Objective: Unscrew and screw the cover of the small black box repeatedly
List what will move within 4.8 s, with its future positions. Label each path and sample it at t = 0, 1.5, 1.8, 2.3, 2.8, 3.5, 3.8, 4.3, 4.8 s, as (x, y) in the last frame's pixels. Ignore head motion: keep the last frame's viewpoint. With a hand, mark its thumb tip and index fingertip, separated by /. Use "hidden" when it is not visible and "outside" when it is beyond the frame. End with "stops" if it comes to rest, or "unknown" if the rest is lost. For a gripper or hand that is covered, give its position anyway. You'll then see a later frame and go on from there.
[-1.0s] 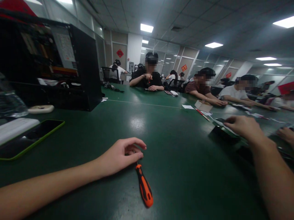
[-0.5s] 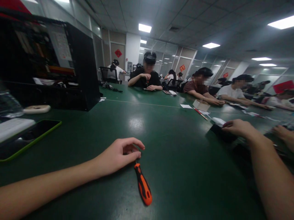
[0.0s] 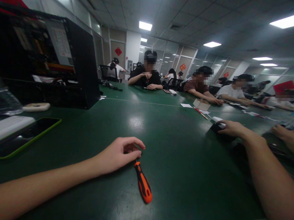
orange and black screwdriver: (142, 180) (150, 152) (146, 137) (156, 140) (179, 130) (177, 126) (177, 129) (173, 127) (175, 127)
small black box: hidden (234, 152) (163, 144) (155, 150) stops
black box cover with pale underside: hidden (234, 147) (163, 139) (155, 145) stops
left hand: (142, 154)/(145, 150) (139, 151)/(146, 148) (138, 142)/(142, 138) (144, 148)/(149, 140) (144, 148)/(146, 138) (144, 148)/(147, 139) (144, 148)/(147, 139) (144, 150)/(148, 140) (144, 151)/(148, 142)

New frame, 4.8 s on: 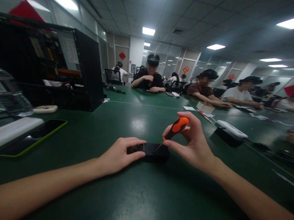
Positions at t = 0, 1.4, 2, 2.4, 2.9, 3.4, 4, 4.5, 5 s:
orange and black screwdriver: (174, 130) (178, 121) (178, 122) (179, 122) (180, 122) (177, 131) (181, 138) (180, 137) (169, 148)
small black box: (154, 153) (154, 154) (154, 154) (154, 154) (154, 154) (143, 164) (141, 161) stops
black box cover with pale underside: (154, 149) (154, 149) (154, 149) (154, 149) (154, 149) (142, 158) (141, 154) stops
left hand: (145, 153)/(149, 145) (146, 153)/(149, 144) (145, 154)/(149, 144) (145, 153)/(149, 144) (145, 153)/(149, 144) (144, 167)/(150, 151) (145, 164)/(147, 152) (145, 162)/(146, 151) (144, 161)/(146, 150)
right hand: (165, 142)/(176, 113) (172, 131)/(182, 106) (171, 133)/(182, 107) (172, 132)/(183, 107) (172, 131)/(184, 108) (172, 134)/(179, 124) (178, 134)/(182, 135) (178, 131)/(181, 133) (165, 152)/(169, 151)

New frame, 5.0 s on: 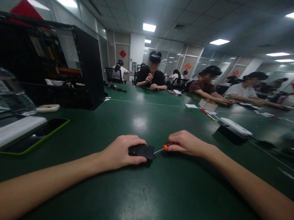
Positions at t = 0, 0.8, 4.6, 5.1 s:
orange and black screwdriver: (171, 146) (161, 148) (161, 157) (161, 157)
black box cover with pale underside: (142, 151) (142, 150) (145, 153) (144, 145)
left hand: (146, 159)/(147, 148) (145, 159)/(148, 146) (146, 160)/(154, 147) (146, 146)/(152, 141)
right hand: (167, 149)/(170, 148) (158, 153)/(155, 149) unknown

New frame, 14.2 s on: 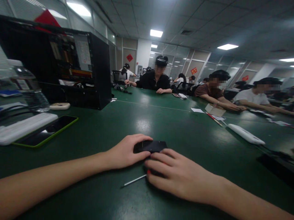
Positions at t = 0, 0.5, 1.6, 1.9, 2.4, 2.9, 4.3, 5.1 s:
orange and black screwdriver: (154, 173) (170, 164) (179, 135) (180, 136) (175, 140) (164, 132) (168, 128) (171, 121)
left hand: (150, 153)/(153, 139) (150, 152)/(153, 141) (151, 154)/(153, 142) (150, 154)/(153, 142) (151, 154)/(153, 142) (151, 154)/(151, 144) stops
right hand: (159, 177)/(149, 174) (176, 166)/(167, 155) (184, 139)/(190, 121) (185, 141)/(192, 121) (180, 149)/(180, 126) (166, 140)/(156, 123) (165, 134)/(155, 131) (170, 123)/(166, 125)

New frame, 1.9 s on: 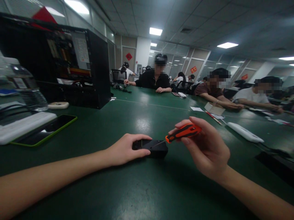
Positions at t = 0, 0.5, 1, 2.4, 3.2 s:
orange and black screwdriver: (179, 134) (174, 138) (163, 130) (168, 126) (170, 119)
right hand: (184, 139)/(191, 119) (180, 147)/(179, 124) (165, 138)/(155, 120) (164, 132)/(154, 129) (170, 121)/(166, 123)

